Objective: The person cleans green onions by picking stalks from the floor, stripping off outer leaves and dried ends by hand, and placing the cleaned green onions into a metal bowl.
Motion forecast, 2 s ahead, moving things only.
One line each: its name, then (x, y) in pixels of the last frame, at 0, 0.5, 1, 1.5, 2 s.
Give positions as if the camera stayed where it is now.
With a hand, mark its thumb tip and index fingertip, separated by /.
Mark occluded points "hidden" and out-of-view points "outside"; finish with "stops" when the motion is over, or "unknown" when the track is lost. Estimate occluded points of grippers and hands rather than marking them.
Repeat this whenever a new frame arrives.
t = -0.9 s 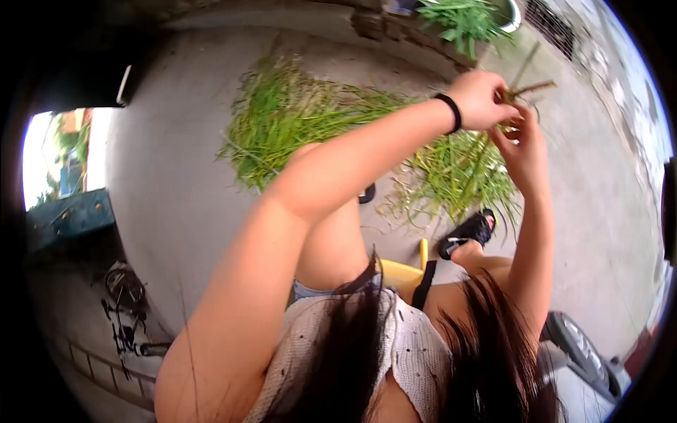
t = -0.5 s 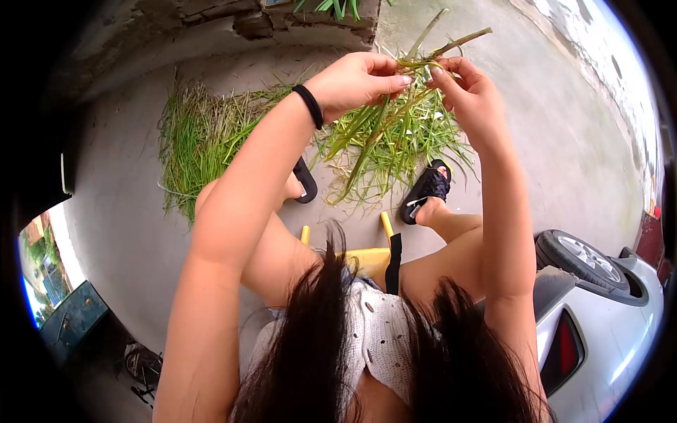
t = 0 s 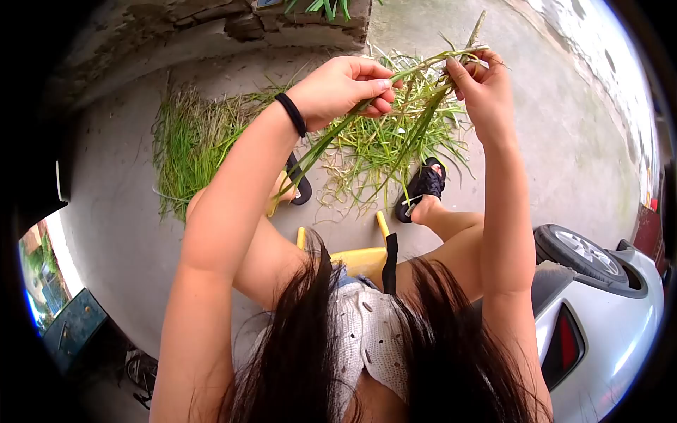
green onion stalk: (376, 93) (303, 85) (383, 105) (395, 110) (407, 121)
wilted outer onion leaves: (432, 106) (479, 96) hidden hidden hidden
left hand: (389, 83)/(397, 83) (319, 45)/(328, 47) (393, 81)/(402, 97) (408, 81)/(415, 107) (422, 96)/(419, 129)
right hand: (448, 60)/(464, 56) (520, 58)/(527, 64) (433, 66)/(428, 60) (423, 70)/(416, 73) (483, 42)/(475, 42)

